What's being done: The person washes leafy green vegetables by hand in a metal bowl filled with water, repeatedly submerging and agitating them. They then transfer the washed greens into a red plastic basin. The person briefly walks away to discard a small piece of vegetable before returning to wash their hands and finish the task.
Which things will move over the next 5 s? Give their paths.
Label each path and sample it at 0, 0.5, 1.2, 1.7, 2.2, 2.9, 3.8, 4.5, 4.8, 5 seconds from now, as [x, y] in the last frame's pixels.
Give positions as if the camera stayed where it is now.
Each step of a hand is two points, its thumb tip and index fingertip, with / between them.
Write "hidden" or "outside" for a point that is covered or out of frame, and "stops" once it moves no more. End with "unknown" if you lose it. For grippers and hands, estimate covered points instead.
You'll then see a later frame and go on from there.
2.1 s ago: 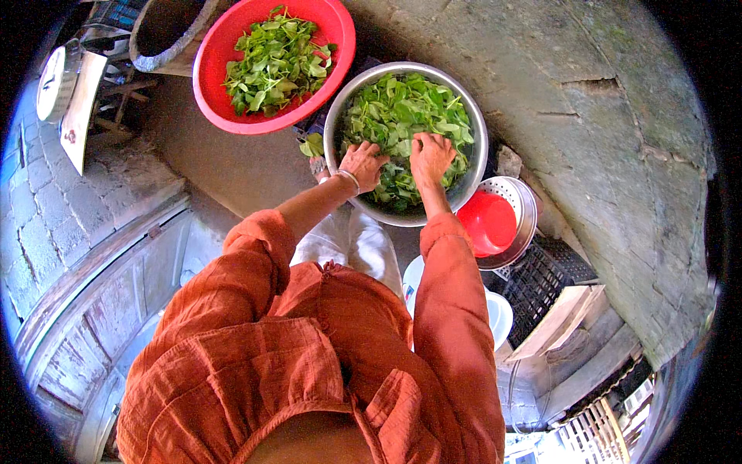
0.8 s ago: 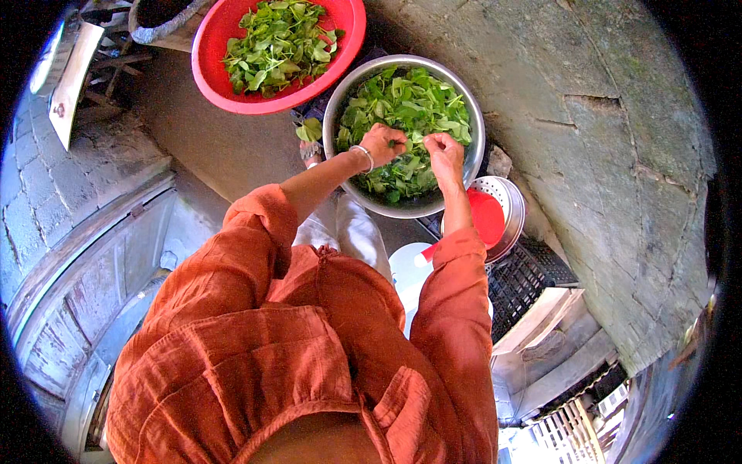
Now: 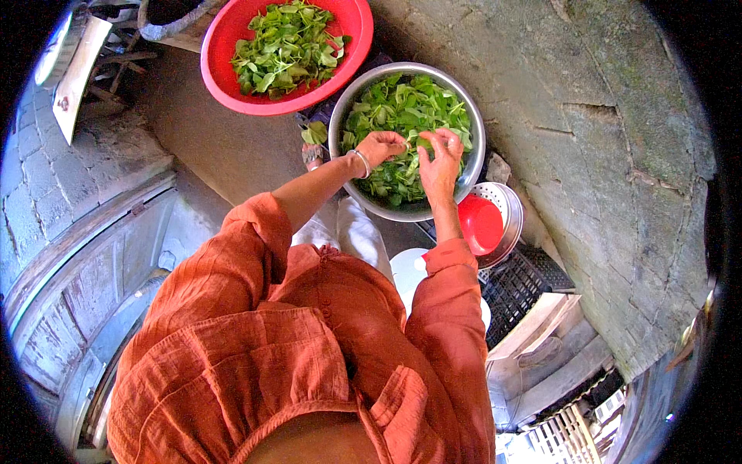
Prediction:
left hand: [405, 148]/[405, 149] [402, 159]/[405, 156] [389, 160]/[393, 154] [383, 145]/[380, 134] [312, 139]/[312, 139] [303, 127]/[309, 128] [369, 177]/[381, 162] [368, 175]/[378, 166] [375, 149]/[383, 138] [387, 173]/[393, 165]
right hand: [420, 150]/[423, 133] [413, 155]/[414, 149] [401, 147]/[402, 144] [401, 127]/[399, 125] [394, 146]/[392, 141] [398, 175]/[393, 162] [405, 183]/[397, 167] [392, 188]/[385, 179] [419, 168]/[421, 153] [388, 168]/[394, 148]

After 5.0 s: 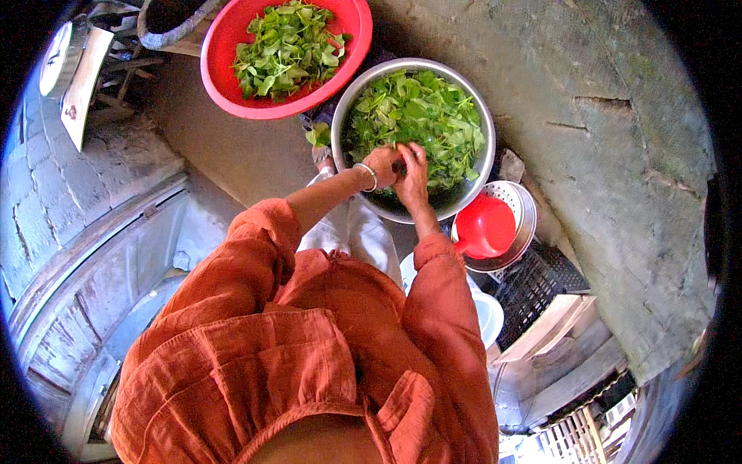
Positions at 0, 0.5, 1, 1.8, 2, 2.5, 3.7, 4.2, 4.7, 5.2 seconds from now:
bunch of leafy greens: [415, 125] [414, 127] [411, 129] [417, 132] [412, 136] [412, 142] [412, 138] [411, 142] [409, 145] [405, 150]
left hand: [393, 173]/[400, 165] [390, 154]/[405, 144] [382, 146]/[393, 135] [388, 156]/[386, 152] [395, 134]/[395, 127] [402, 137]/[409, 111] [380, 189]/[392, 163] [381, 180]/[385, 148] [380, 193]/[386, 157] [381, 159]/[386, 140]
right hand: [393, 168]/[398, 147] [407, 165]/[413, 155] [418, 155]/[431, 132] [411, 170]/[407, 153] [414, 140]/[418, 117] [427, 117]/[430, 96] [416, 166]/[414, 155] [414, 174]/[407, 149] [411, 143]/[412, 130] [406, 152]/[405, 144]

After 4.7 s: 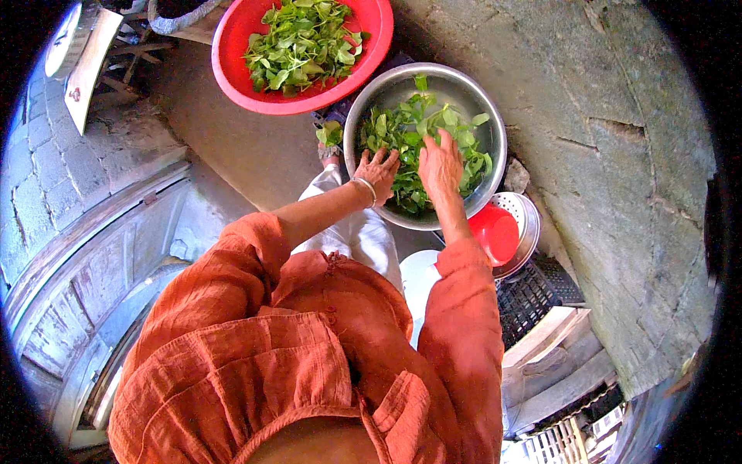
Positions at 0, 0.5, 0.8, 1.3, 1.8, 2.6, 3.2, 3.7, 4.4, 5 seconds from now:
bunch of leafy greens: [422, 151] [418, 156] [417, 160] [417, 174] [429, 157] [417, 152] [422, 144] [412, 164] [392, 160] [392, 160]
bunch of leafy greens: hidden hidden hidden hidden hidden hidden hidden hidden [443, 143] [388, 79]
left hand: [389, 196]/[397, 161] [392, 163]/[399, 144] [403, 131]/[412, 100] [414, 150]/[405, 138] [409, 161]/[413, 142] [404, 163]/[409, 140] [399, 172]/[390, 161] [404, 152]/[409, 112] [441, 182]/[437, 134] [376, 86]/[373, 59]
right hand: [424, 149]/[426, 136] [418, 158]/[417, 149] [426, 112]/[426, 95] [415, 162]/[432, 142] [436, 179]/[446, 157] [430, 157]/[439, 141] [411, 186]/[417, 162] [409, 158]/[428, 121] [429, 180]/[448, 153] [469, 175]/[471, 166]

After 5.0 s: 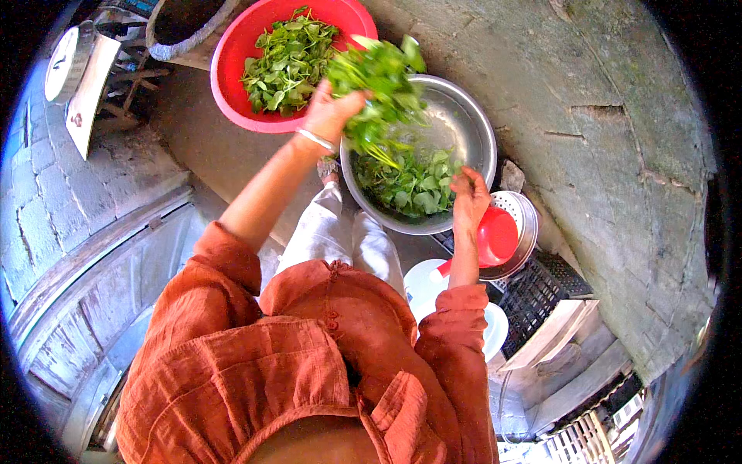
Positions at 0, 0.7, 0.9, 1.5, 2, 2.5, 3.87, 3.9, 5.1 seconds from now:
bunch of leafy greens: [408, 186] [410, 175] [411, 168] [425, 159] [420, 142] [422, 138] [416, 156] [415, 156] [408, 180]
bunch of leafy greens: [377, 93] [298, 64] stops
left hand: [365, 99]/[360, 74] [373, 201]/[381, 195] [390, 208]/[397, 201] [379, 198]/[390, 190] [385, 183]/[398, 164] [378, 194]/[383, 183] [393, 157]/[399, 140] [394, 151]/[403, 132] [392, 176]/[397, 168]
right hand: [461, 176]/[463, 167] [414, 183]/[409, 176] [422, 180]/[418, 171] [403, 188]/[424, 164] [407, 183]/[417, 158] [409, 201]/[400, 186] [416, 157]/[428, 138] [421, 148]/[434, 126] [400, 187]/[423, 161]

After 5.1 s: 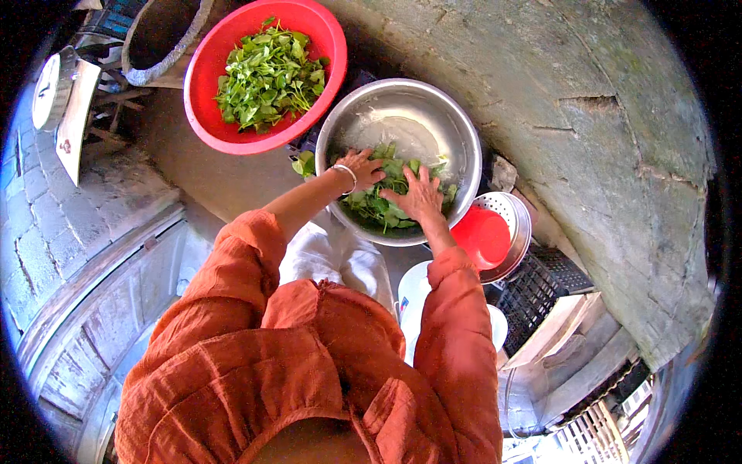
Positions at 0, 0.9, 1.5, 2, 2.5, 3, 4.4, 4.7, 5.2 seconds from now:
bunch of leafy greens: [392, 188] [384, 157] [282, 62] [270, 77] stops
left hand: [376, 184]/[381, 175] [397, 182]/[393, 147] [296, 78]/[281, 58] [314, 114]/[320, 94] [392, 180]/[400, 165] [317, 164]/[319, 157] [356, 189]/[357, 186] [353, 189]/[355, 188] [338, 184]/[337, 184]
right hand: [383, 196]/[406, 167] [388, 194]/[411, 155] [421, 198]/[422, 190] [432, 179]/[438, 169] [414, 184]/[412, 176] [405, 189]/[402, 184] [366, 193]/[359, 175] [359, 194]/[352, 182] [357, 197]/[345, 180]

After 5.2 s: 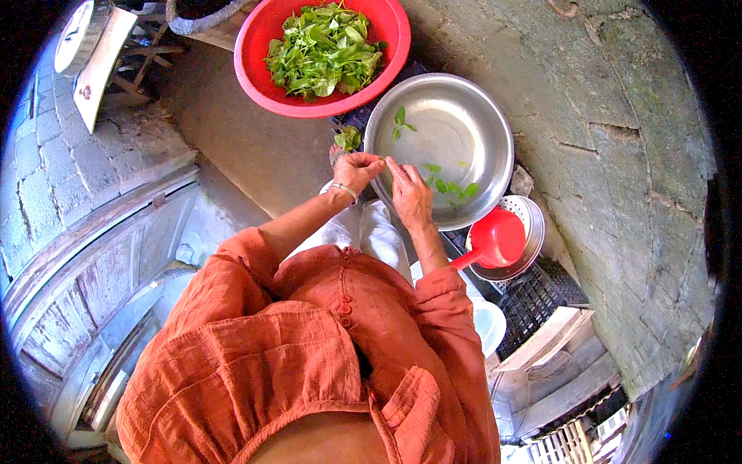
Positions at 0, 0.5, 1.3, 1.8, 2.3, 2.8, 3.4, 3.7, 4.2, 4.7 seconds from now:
green leaf scraps: [348, 138] [348, 138] [348, 138] [348, 138] [348, 138] [355, 139] [350, 143] [339, 144] [426, 190] [399, 188]
small leafy sprig: [401, 123] [401, 123] [403, 128] [357, 75] hidden hidden hidden hidden hidden hidden
left hand: [381, 162]/[378, 162] [348, 154]/[349, 155] [344, 169]/[344, 169] [334, 165]/[337, 172] [331, 154]/[333, 158] [350, 143]/[349, 132] [348, 140]/[346, 136] [335, 140]/[333, 134] [421, 185]/[428, 171] [400, 179]/[399, 179]
right hand: [399, 177]/[391, 159] [468, 190]/[481, 178] [409, 135]/[417, 128] [360, 92]/[367, 82] [408, 154]/[411, 146] [405, 189]/[407, 186] [439, 172]/[442, 165] [433, 180]/[438, 172] [433, 173]/[433, 167] [420, 178]/[419, 172]

